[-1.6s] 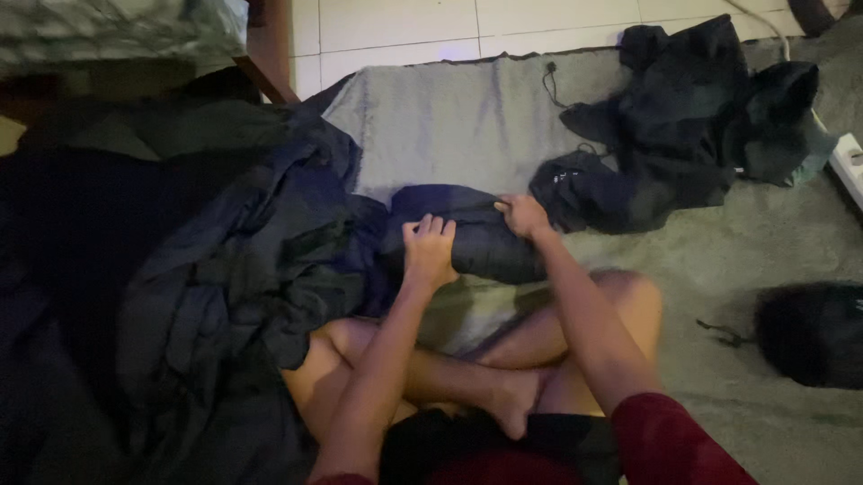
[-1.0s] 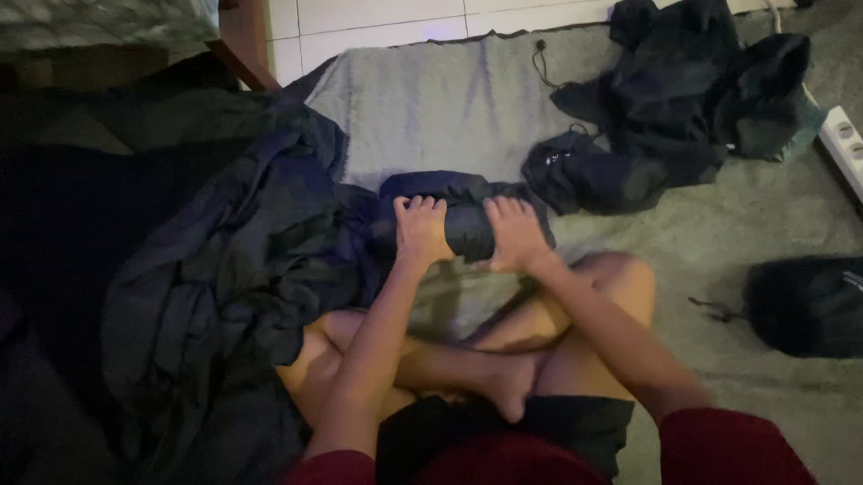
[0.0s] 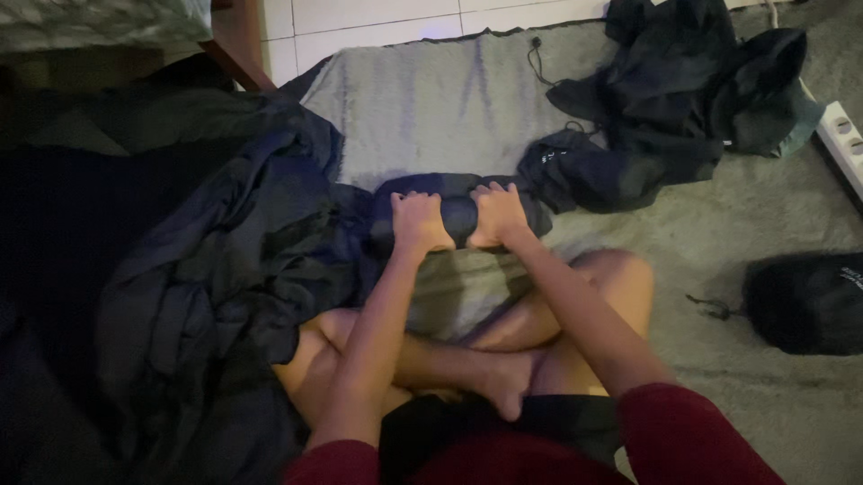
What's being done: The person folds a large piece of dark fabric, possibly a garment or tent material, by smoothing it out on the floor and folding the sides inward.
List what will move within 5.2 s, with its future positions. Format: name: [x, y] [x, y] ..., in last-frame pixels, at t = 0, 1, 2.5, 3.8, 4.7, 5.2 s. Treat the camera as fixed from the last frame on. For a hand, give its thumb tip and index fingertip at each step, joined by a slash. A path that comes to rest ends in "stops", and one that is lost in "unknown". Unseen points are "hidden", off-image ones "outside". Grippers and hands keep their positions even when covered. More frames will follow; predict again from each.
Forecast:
left hand: [454, 254]/[437, 218] [448, 262]/[438, 201] [454, 250]/[428, 226] [457, 261]/[459, 207] [434, 262]/[445, 186] [439, 260]/[437, 214]
right hand: [467, 249]/[469, 205] [468, 247]/[471, 211] [456, 225]/[467, 222] [437, 247]/[443, 195] [448, 243]/[443, 197] [488, 265]/[471, 200]

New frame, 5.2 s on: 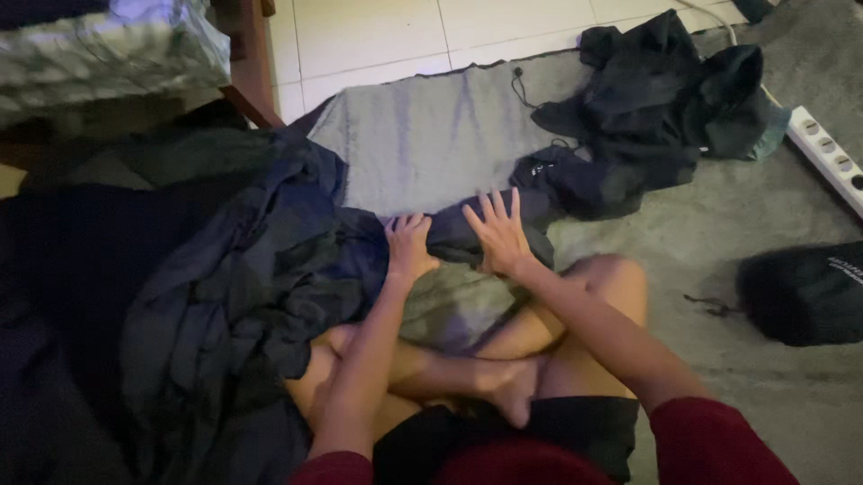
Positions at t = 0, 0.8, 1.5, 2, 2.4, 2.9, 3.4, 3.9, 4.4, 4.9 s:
rolled dark sleeping bag: [456, 236] [461, 236] [547, 179] [515, 189] [478, 220] [456, 231] [458, 229] [456, 231] [467, 235] [465, 239]
black stuff sack with white logo: [561, 183] [561, 183] [487, 171] [427, 161] [396, 172] [365, 188] [365, 189] [374, 168] [412, 159] [433, 146]
left hand: [438, 271]/[434, 227] [423, 262]/[437, 218] [520, 181]/[517, 183] [388, 148]/[391, 152] [403, 169]/[385, 135] [388, 173]/[401, 165] [396, 165]/[420, 158] [386, 186]/[378, 157] [436, 204]/[405, 169] [447, 203]/[469, 206]
right hand: [485, 272]/[464, 212] [453, 262]/[452, 230] [532, 193]/[585, 158] [500, 200]/[532, 174] [466, 247]/[467, 199] [456, 268]/[451, 166] [461, 265]/[473, 141] [448, 259]/[449, 212] [444, 240]/[463, 204] [449, 225]/[474, 207]

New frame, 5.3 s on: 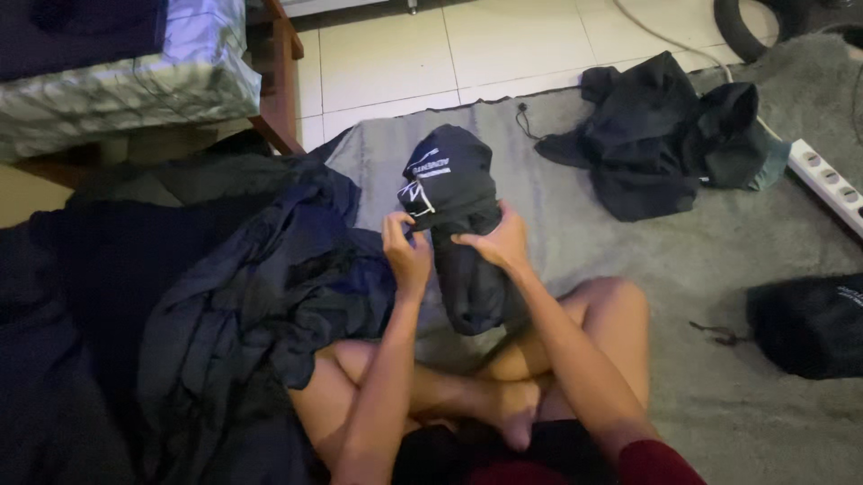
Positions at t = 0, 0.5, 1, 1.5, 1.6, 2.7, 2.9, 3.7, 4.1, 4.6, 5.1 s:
rolled dark sleeping bag: [468, 263] [475, 272] [485, 283] [473, 266] [472, 272] hidden hidden hidden hidden hidden hidden
black stuff sack with white logo: [448, 176] [471, 189] [460, 206] [458, 205] [454, 210] [461, 214] [457, 212] [423, 205] [446, 209] [451, 206] [461, 196]
left hand: [417, 234]/[421, 229] [470, 287]/[444, 251] [492, 291]/[452, 252] [493, 287]/[444, 241] [491, 302]/[443, 249] [480, 294]/[469, 267] [476, 296]/[454, 262] [427, 239]/[429, 248] [474, 291]/[468, 265] [452, 276]/[452, 266] [466, 275]/[480, 266]
right hand: [453, 245]/[486, 215] [485, 229]/[491, 210] [484, 224]/[490, 203] [474, 222]/[486, 211] [468, 224]/[475, 208] [505, 220]/[498, 222] [496, 237]/[494, 221] [444, 257]/[460, 267] [464, 284]/[482, 257] [451, 272]/[468, 246] [480, 236]/[500, 223]

